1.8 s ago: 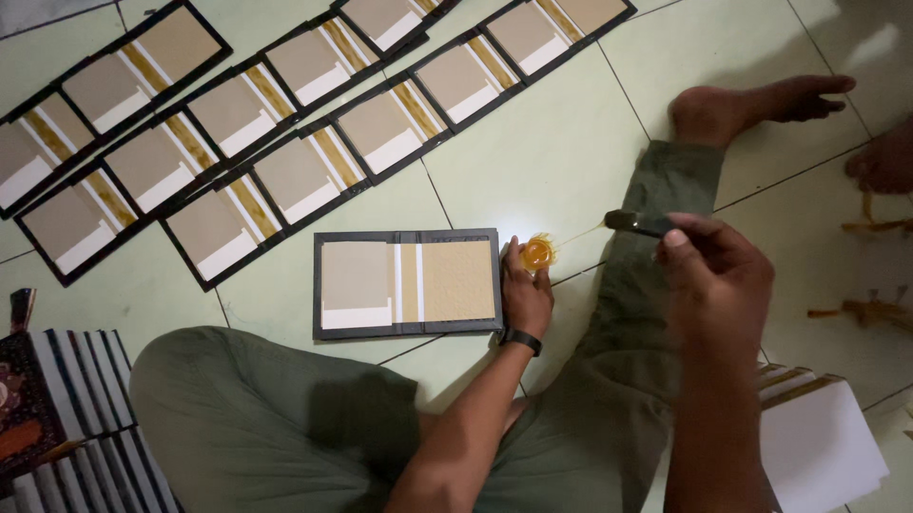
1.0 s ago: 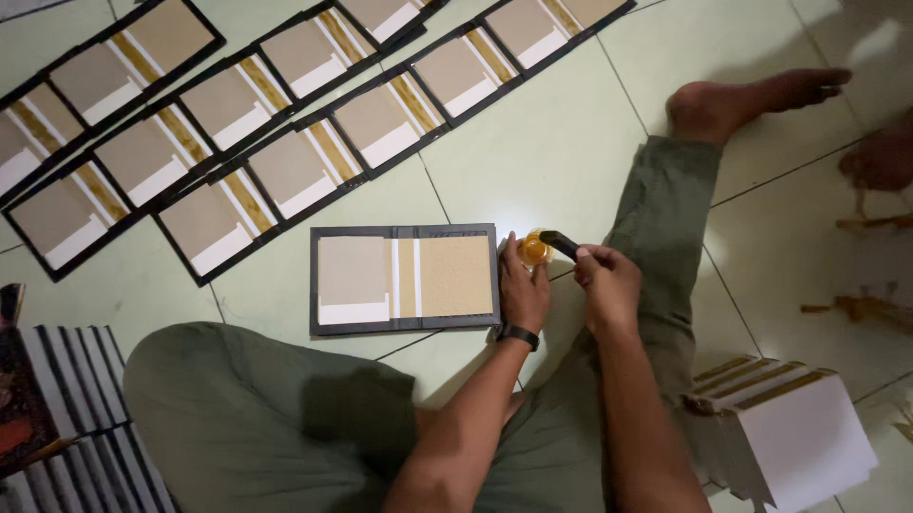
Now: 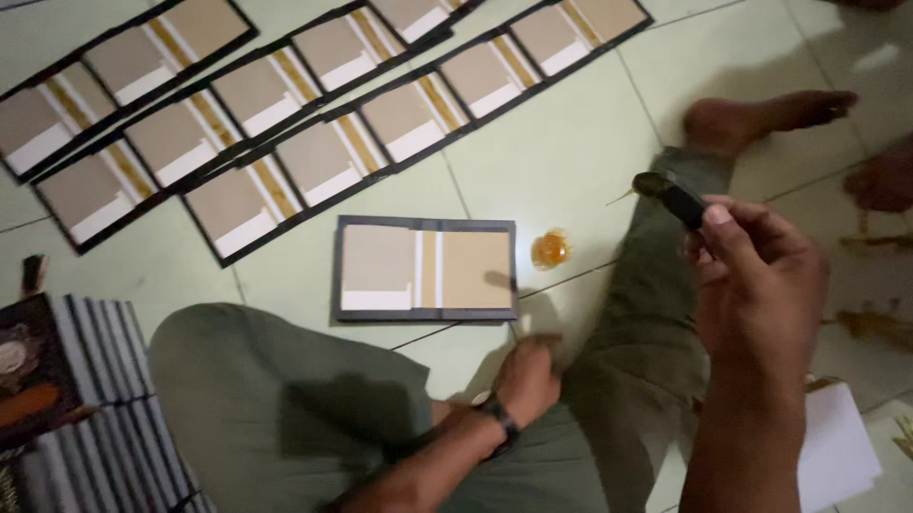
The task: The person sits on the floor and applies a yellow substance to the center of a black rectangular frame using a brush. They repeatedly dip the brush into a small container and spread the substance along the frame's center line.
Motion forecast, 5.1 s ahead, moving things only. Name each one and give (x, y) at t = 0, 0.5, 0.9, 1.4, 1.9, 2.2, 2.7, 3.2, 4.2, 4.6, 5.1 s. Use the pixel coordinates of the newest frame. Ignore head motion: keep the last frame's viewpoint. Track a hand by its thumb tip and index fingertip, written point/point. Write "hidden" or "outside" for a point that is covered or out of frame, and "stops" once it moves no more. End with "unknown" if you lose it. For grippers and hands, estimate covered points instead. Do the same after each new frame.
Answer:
black glue brush: (676, 201) (503, 206) (452, 221) (450, 222) (436, 220) (431, 233) (421, 253) (423, 282) (434, 310) (437, 318) (447, 331)
left hand: (554, 363)/(551, 341) (328, 198)/(339, 197) (353, 198)/(354, 198) (350, 199)/(352, 204) (350, 210)/(350, 211) (350, 216)/(348, 213) (352, 218)/(350, 213) (353, 220)/(348, 215) (352, 221)/(348, 216) (349, 219)/(347, 215) (361, 218)/(352, 221)
right hand: (712, 212)/(707, 208) (528, 211)/(525, 207) (470, 225)/(472, 220) (466, 226)/(471, 220) (451, 233)/(450, 218) (441, 241)/(437, 231) (428, 267)/(422, 261) (429, 294)/(424, 290) (445, 320)/(444, 311) (447, 333)/(449, 326) (454, 346)/(460, 331)

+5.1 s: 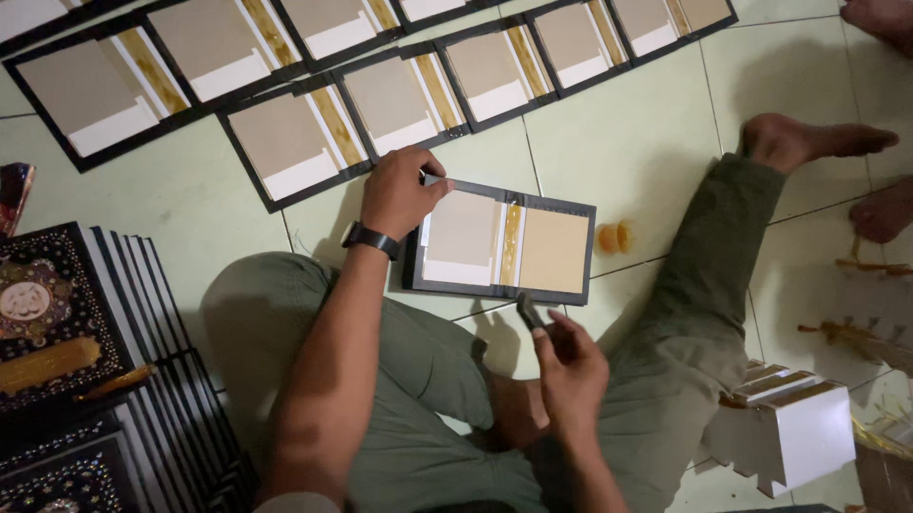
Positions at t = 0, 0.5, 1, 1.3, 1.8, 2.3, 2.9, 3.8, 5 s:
black glue brush: (532, 315) (512, 303) (522, 329) (533, 294) (528, 262) (540, 240) (534, 205) (537, 250) (539, 268)
right hand: (540, 332)/(545, 317) (514, 319)/(516, 311) (520, 337)/(524, 325) (551, 297)/(547, 300) (541, 244)/(539, 251) (549, 247)/(552, 232) (540, 210)/(537, 201) (543, 255)/(541, 245) (547, 278)/(547, 269)

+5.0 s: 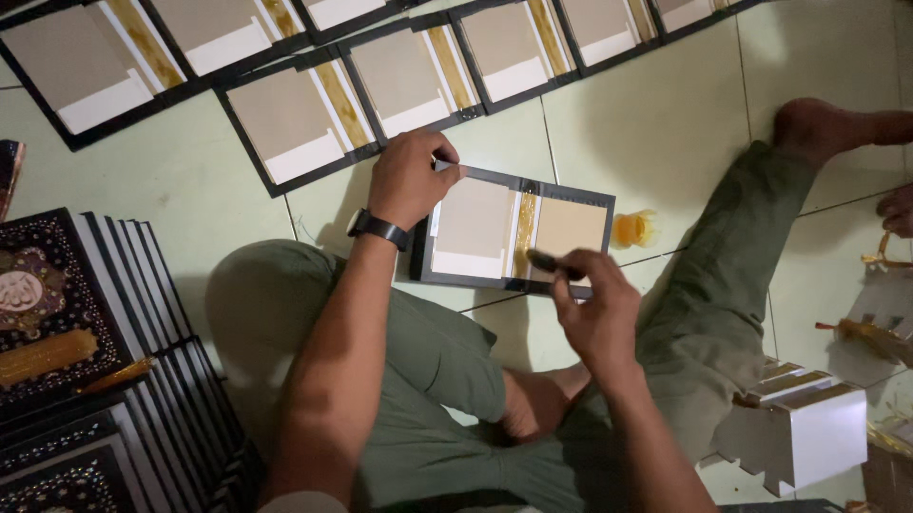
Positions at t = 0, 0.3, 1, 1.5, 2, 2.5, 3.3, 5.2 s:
black glue brush: (552, 264) (541, 287) (531, 289) (533, 283) (529, 306) (537, 309) (559, 283) hidden
black-edged open book cover: (524, 232) (522, 231) (523, 232) (523, 231) (520, 235) (520, 233) (516, 225) outside
left hand: (454, 170)/(453, 164) (454, 172)/(452, 166) (453, 170)/(452, 164) (454, 172)/(452, 166) (453, 172)/(452, 165) (461, 168)/(451, 167) (452, 161)/(444, 159) outside
right hand: (560, 275)/(561, 265) (549, 291)/(548, 282) (542, 299)/(534, 294) (543, 304)/(538, 300) (538, 322)/(536, 322) (544, 325)/(548, 320) (573, 298)/(580, 288) unknown

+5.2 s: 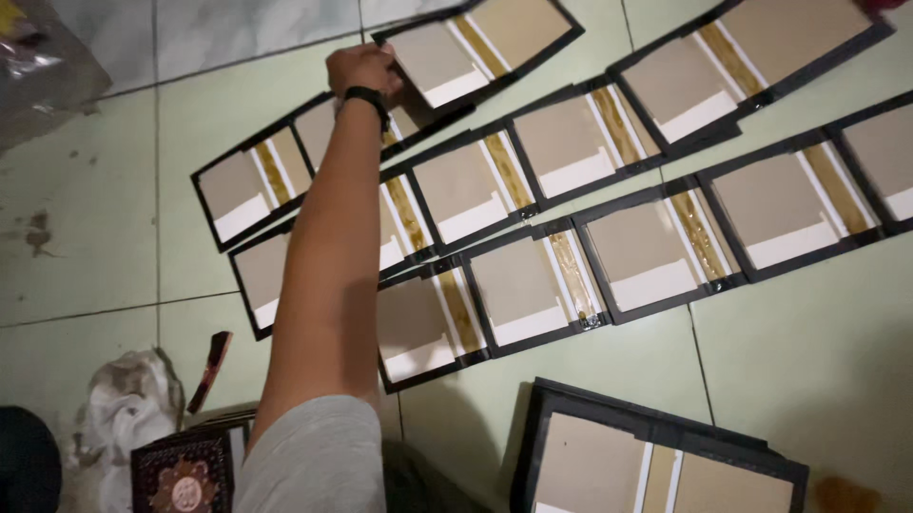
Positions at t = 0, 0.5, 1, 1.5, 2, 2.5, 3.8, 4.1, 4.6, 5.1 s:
left hand: (395, 48)/(391, 47) (385, 54)/(371, 56) (497, 246)/(503, 243) outside outside/(802, 460) outside/(821, 473) outside/(819, 476) outside (574, 453)/(572, 438) (536, 407)/(535, 400)

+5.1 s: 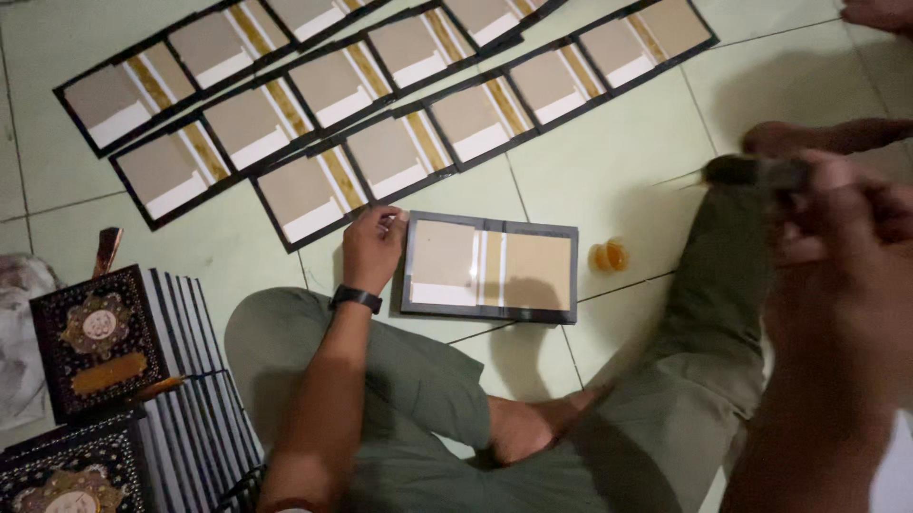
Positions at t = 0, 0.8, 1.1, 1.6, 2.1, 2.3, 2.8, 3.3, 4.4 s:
black glue brush: (759, 174) (527, 226) (523, 224) (513, 224) (506, 231) (509, 238) (506, 233) (507, 236) (511, 272)
right hand: (826, 168)/(819, 175) (550, 221)/(551, 218) (545, 218)/(548, 216) (532, 223)/(537, 214) (514, 243)/(511, 229) (517, 245)/(513, 231) (518, 247)/(512, 234) (518, 246)/(516, 236) (520, 287)/(518, 277)

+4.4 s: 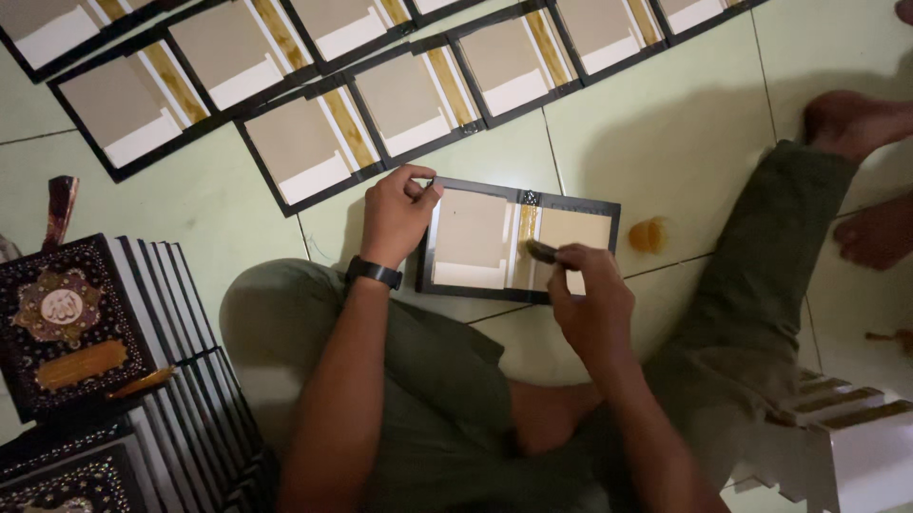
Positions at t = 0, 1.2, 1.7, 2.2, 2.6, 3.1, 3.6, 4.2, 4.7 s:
black glue brush: (549, 254) (542, 296) (531, 299) (542, 316) (540, 314) (542, 287) (540, 281) (550, 280) (551, 243)
right hand: (558, 271)/(559, 261) (547, 313)/(558, 312) (540, 316)/(550, 318) (542, 328)/(554, 330) (545, 328)/(555, 328) (553, 303)/(563, 299) (552, 297)/(563, 294) (557, 284)/(565, 280) (561, 257)/(565, 252)

